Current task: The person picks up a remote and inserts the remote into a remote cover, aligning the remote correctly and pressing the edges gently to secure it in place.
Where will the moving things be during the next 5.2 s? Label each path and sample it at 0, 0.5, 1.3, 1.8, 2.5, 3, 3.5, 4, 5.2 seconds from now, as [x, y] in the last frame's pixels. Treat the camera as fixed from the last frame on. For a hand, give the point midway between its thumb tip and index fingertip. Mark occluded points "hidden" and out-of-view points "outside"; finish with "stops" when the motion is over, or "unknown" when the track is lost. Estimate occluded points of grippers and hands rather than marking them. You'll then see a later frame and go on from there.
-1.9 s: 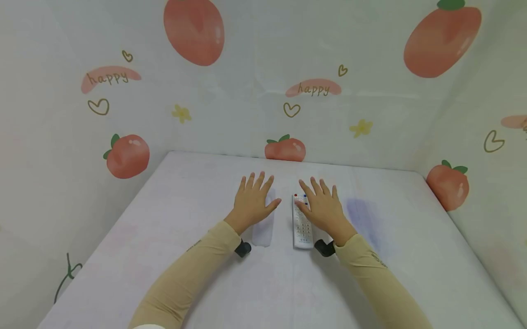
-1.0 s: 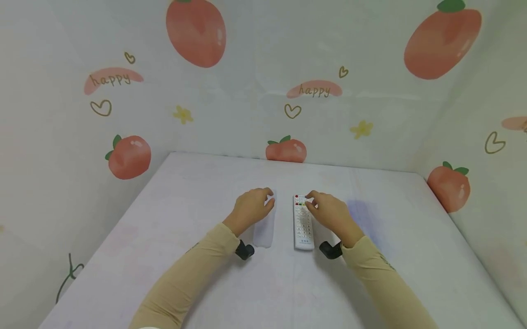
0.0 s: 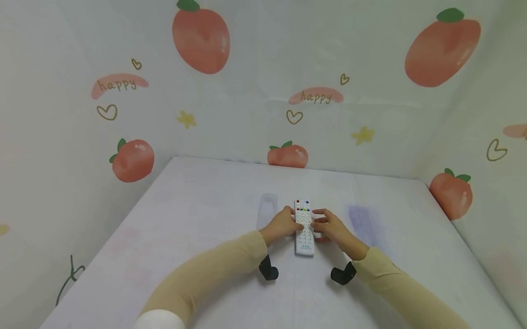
white remote control: [304, 228] [305, 228] [298, 217] [298, 212] [296, 211] [295, 216] [296, 219] [298, 218] [296, 214]
left hand: [298, 224] [298, 224] [291, 210] [287, 211] [290, 206] [289, 208] [289, 212] [277, 200] [260, 206]
right hand: [310, 221] [308, 223] [302, 216] [300, 215] [299, 206] [302, 203] stops

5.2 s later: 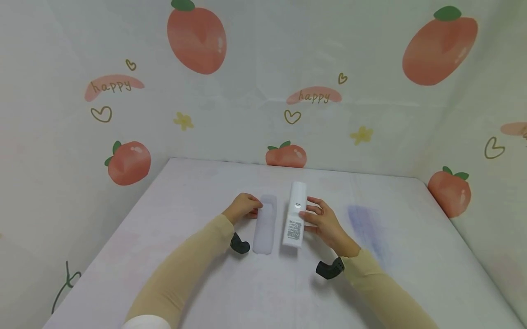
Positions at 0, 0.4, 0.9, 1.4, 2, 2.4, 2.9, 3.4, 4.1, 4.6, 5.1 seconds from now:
white remote control: [296, 215] [296, 188] [288, 187] [287, 192] [281, 190] [276, 193] [275, 195] [278, 193] [278, 182] [281, 182] [288, 184]
translucent remote cover: [265, 224] [265, 224] [265, 225] [265, 225] [264, 226] [263, 228] [262, 229] [267, 230] [272, 225] [278, 223] [285, 225]
left hand: [259, 207] [259, 207] [258, 207] [256, 206] [257, 207] [259, 208] [260, 207] [268, 206] [271, 195] [274, 192] [281, 193]
right hand: [302, 206] [303, 186] [293, 188] [292, 191] [286, 188] [280, 189] [278, 190] [281, 188] [289, 188] [290, 197] [294, 190]

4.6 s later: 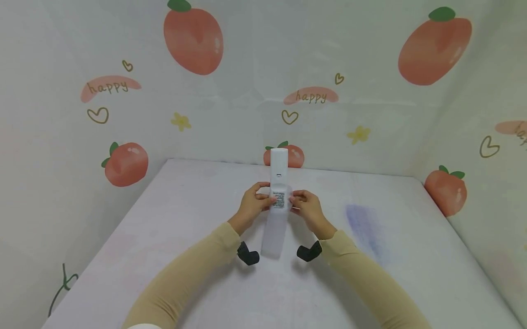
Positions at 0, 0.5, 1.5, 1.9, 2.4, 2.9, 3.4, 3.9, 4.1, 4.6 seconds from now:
white remote control: [279, 182] [286, 183] [289, 186] [288, 185] [285, 186] [283, 182] [282, 181] [282, 186] stops

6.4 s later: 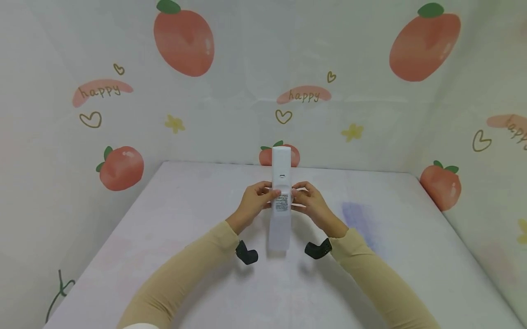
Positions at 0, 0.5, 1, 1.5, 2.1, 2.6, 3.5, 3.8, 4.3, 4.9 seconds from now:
white remote control: [282, 182] [282, 185] [282, 185] [289, 184] [287, 186] [286, 185] [283, 184] [283, 184] [293, 183] [288, 186]

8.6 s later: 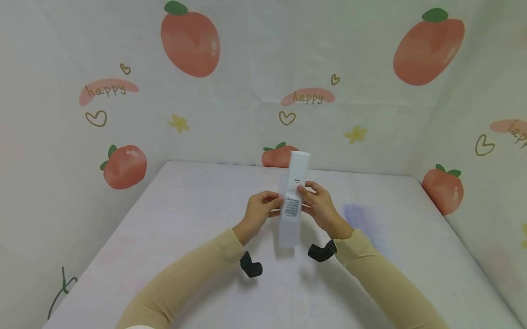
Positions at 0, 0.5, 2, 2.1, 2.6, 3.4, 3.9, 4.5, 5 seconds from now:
white remote control: [296, 186] [293, 190] [287, 185] [284, 183] [286, 186] [287, 188] [296, 187] [294, 189] [295, 192]
left hand: [280, 199] [278, 196] [284, 189] [282, 186] [284, 191] [286, 196] [281, 192] stops

